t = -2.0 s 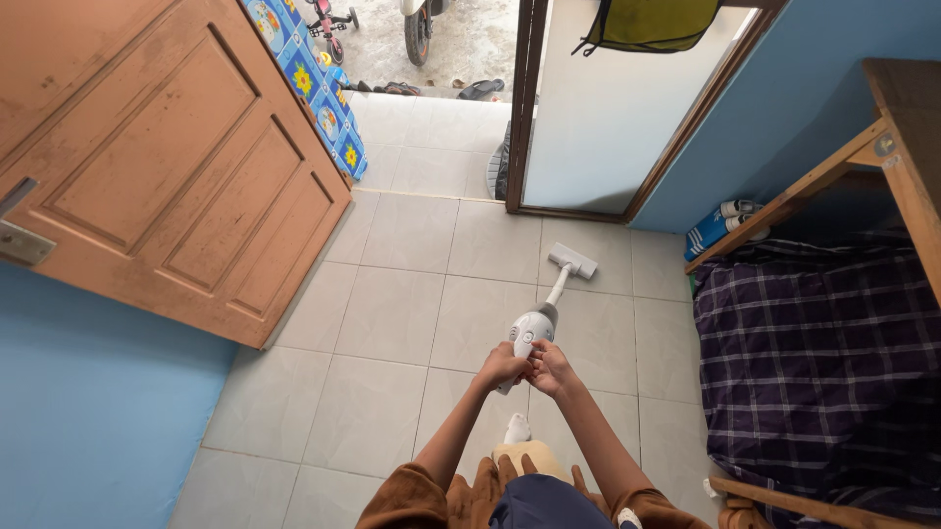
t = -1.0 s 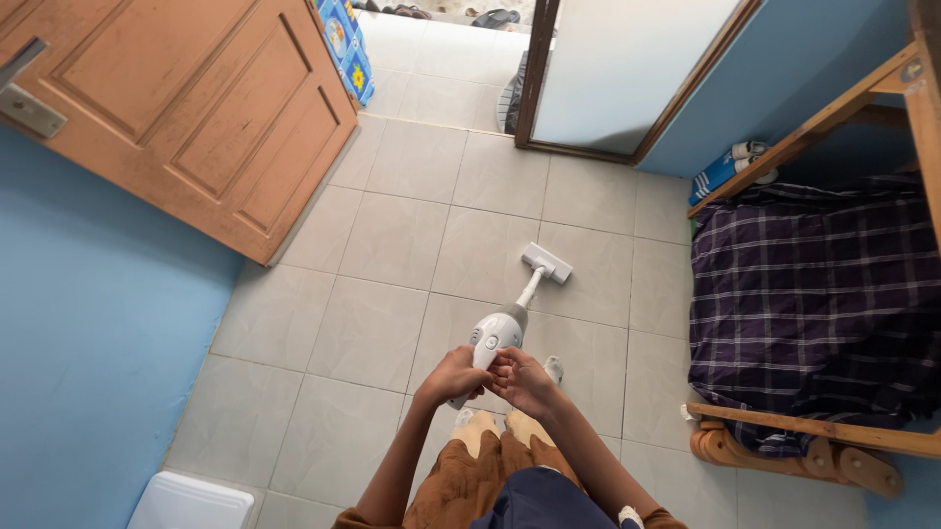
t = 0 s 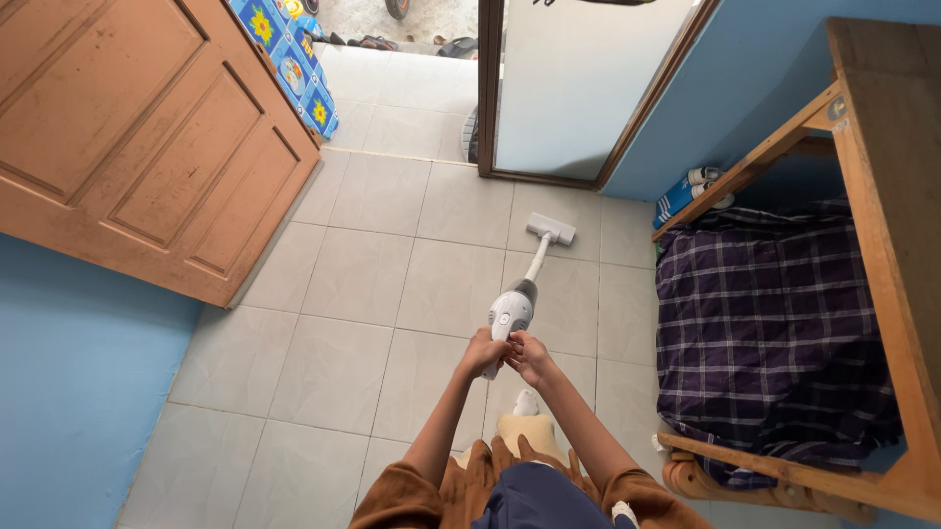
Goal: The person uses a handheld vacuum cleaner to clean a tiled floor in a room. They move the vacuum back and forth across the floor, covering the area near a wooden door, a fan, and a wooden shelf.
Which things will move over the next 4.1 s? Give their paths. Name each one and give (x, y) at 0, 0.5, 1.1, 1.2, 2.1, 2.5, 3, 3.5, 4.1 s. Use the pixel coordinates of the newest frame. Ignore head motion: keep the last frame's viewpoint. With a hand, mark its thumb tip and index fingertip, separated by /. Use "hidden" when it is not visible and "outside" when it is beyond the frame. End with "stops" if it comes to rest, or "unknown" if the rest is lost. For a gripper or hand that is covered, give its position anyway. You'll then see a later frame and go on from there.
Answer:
white stick vacuum cleaner: (523, 289) (488, 339) (509, 325) (517, 309) (516, 304) (490, 341) (551, 272) (569, 260) (526, 353)
left hand: (507, 347)/(508, 347) (454, 399)/(456, 401) (483, 387)/(482, 390) (494, 368)/(493, 375) (488, 366)/(486, 364) (449, 411)/(453, 398) (528, 330)/(526, 327) (551, 319)/(549, 313) (478, 427)/(483, 410)
right hand: (513, 331)/(502, 334) (469, 372)/(455, 381) (487, 368)/(478, 374) (496, 351)/(492, 358) (493, 349)/(485, 355) (461, 389)/(449, 395) (531, 322)/(525, 328) (554, 307)/(542, 311) (489, 399)/(474, 406)

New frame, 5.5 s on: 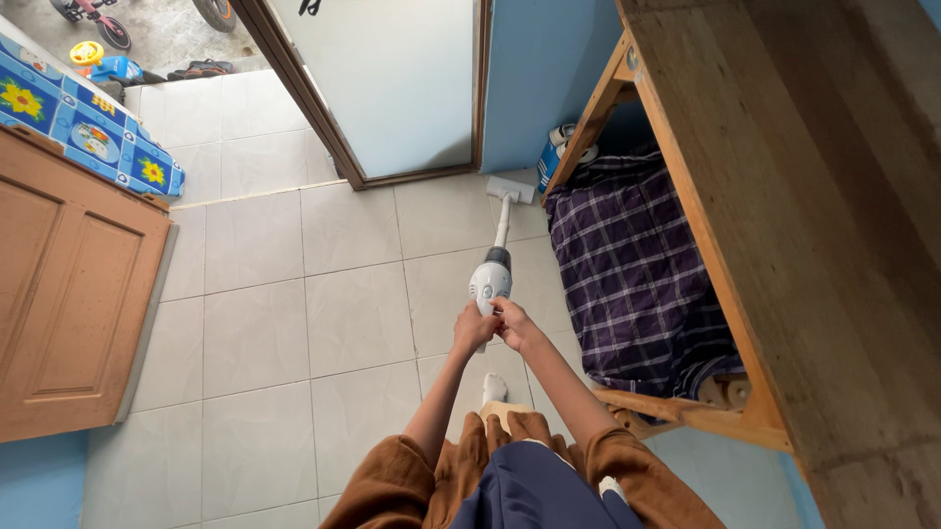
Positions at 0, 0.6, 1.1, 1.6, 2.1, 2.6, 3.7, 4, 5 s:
white stick vacuum cleaner: (497, 257) (459, 376) (474, 358) (508, 420) (529, 360) (504, 454) (442, 448) (373, 518) (362, 439)
left hand: (497, 320)/(482, 314) (453, 462)/(431, 439) (474, 434)/(454, 423) (510, 515)/(469, 466) (529, 423)/(498, 387) outside/(479, 501) outside/(418, 496) outside outside/(334, 485)
right hand: (490, 296)/(481, 303) (453, 425)/(432, 433) (465, 405)/(455, 413) (493, 477)/(483, 491) (515, 405)/(504, 414) (483, 520)/outside (424, 509)/(418, 521) outside (349, 496)/(350, 502)

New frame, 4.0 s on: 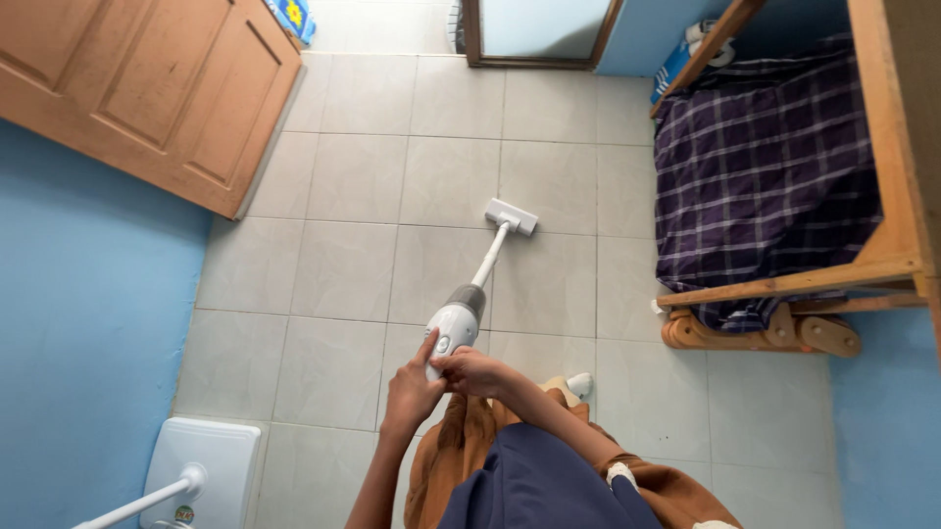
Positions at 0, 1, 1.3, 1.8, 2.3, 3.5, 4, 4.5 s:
white stick vacuum cleaner: (468, 300) (461, 250) (422, 303) (437, 245) (446, 189) (422, 182) (373, 223) (275, 279)
left hand: (441, 382)/(434, 326) (443, 320)/(434, 275) (401, 389)/(389, 335) (431, 310)/(413, 270) (439, 241)/(426, 208) (421, 233)/(403, 201) (341, 288)/(338, 243) (213, 362)/(222, 303)
right hand: (434, 357)/(431, 368) (438, 298)/(435, 307) (400, 360)/(400, 369) (430, 291)/(429, 303) (438, 225)/(433, 239) (417, 216)/(415, 230) (355, 261)/(353, 273) (257, 323)/(256, 343)

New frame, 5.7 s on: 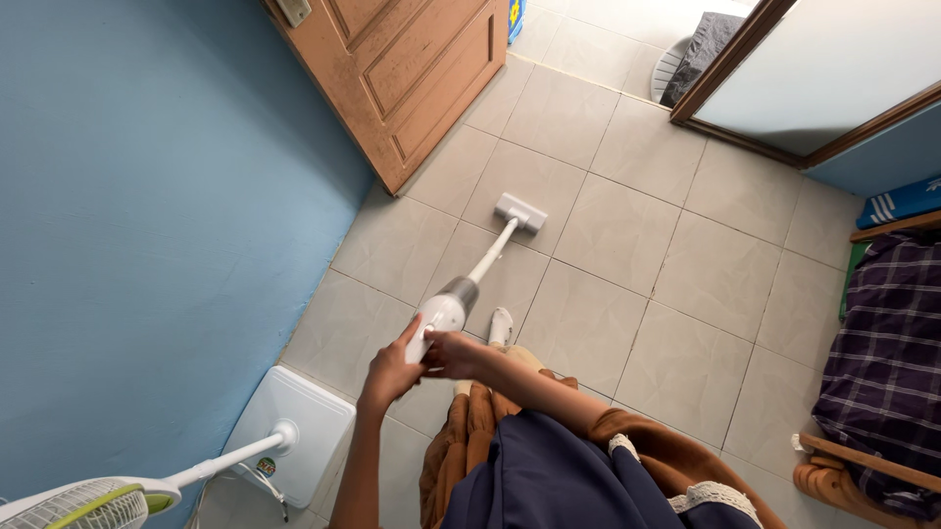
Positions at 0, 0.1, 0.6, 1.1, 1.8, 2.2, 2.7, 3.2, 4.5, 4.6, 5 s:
white stick vacuum cleaner: (460, 291) (453, 300) (504, 239) (496, 195) (428, 222) (453, 181) (386, 215) (406, 188) (379, 253) (376, 265) (397, 296)
left hand: (417, 369)/(416, 312) (411, 380)/(409, 321) (489, 309)/(477, 262) (472, 251)/(465, 211) (393, 287)/(385, 241) (426, 243)/(421, 198) (337, 280)/(343, 230) (374, 249)/(371, 205) (339, 325)/(334, 270) (344, 343)/(337, 287) (383, 380)/(365, 320)
right hand: (427, 330)/(417, 351) (421, 340)/(410, 360) (489, 276)/(479, 292) (470, 233)/(462, 245) (401, 270)/(396, 293) (435, 220)/(428, 234) (361, 257)/(353, 274) (393, 229)/(384, 242) (363, 292)/(352, 310) (363, 308)/(352, 326) (392, 342)/(386, 354)

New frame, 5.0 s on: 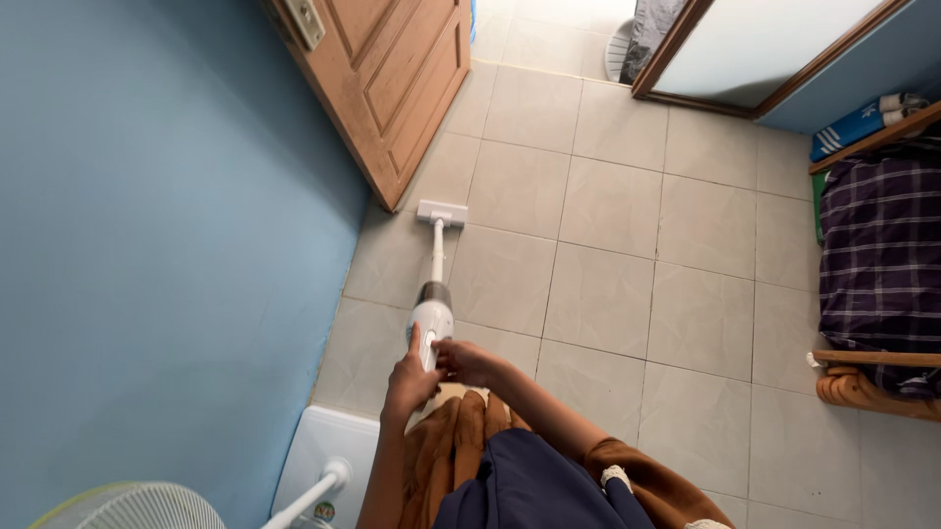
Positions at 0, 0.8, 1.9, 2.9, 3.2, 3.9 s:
white stick vacuum cleaner: (435, 294) (432, 352) (403, 343) (392, 336) (390, 302) (385, 320)
left hand: (442, 372)/(411, 321) (432, 451)/(400, 391) (408, 434)/(382, 380) (406, 423)/(375, 375) (409, 376)/(376, 335) (401, 403)/(369, 356)
right hand: (436, 339)/(431, 352) (423, 404)/(416, 421) (402, 386)/(402, 402) (397, 378)/(401, 392) (396, 337)/(397, 353) (394, 359)/(396, 375)

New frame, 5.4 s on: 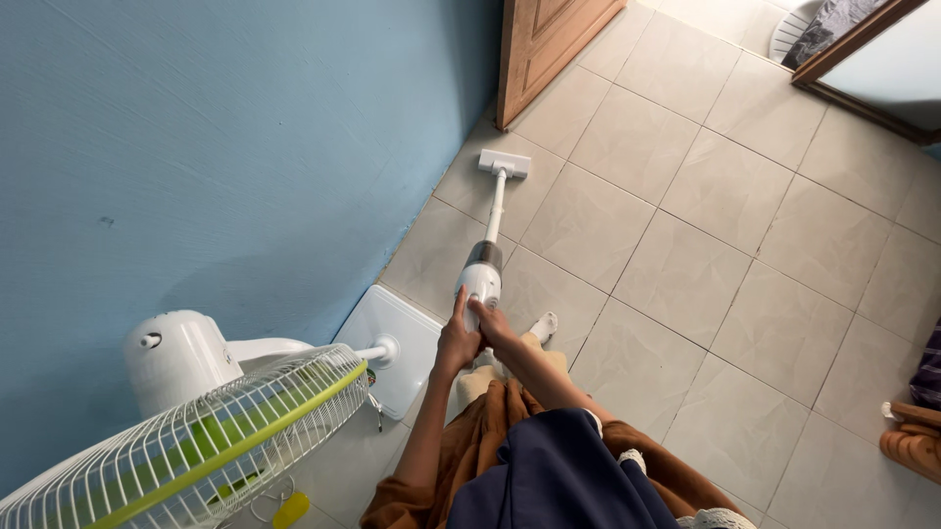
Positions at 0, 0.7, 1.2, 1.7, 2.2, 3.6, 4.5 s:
white stick vacuum cleaner: (485, 256) (487, 266) (481, 259) (479, 236) (468, 250) (469, 231) (456, 283)
left hand: (476, 333)/(458, 282) (485, 348)/(461, 300) (479, 339)/(455, 293) (480, 307)/(458, 265) (469, 330)/(444, 284) (466, 306)/(448, 261) (451, 376)/(427, 323)
right hand: (473, 299)/(469, 316) (477, 306)/(471, 325) (468, 305)/(461, 321) (469, 277)/(461, 294) (459, 294)/(453, 311) (461, 268)/(447, 284) (445, 334)/(440, 353)

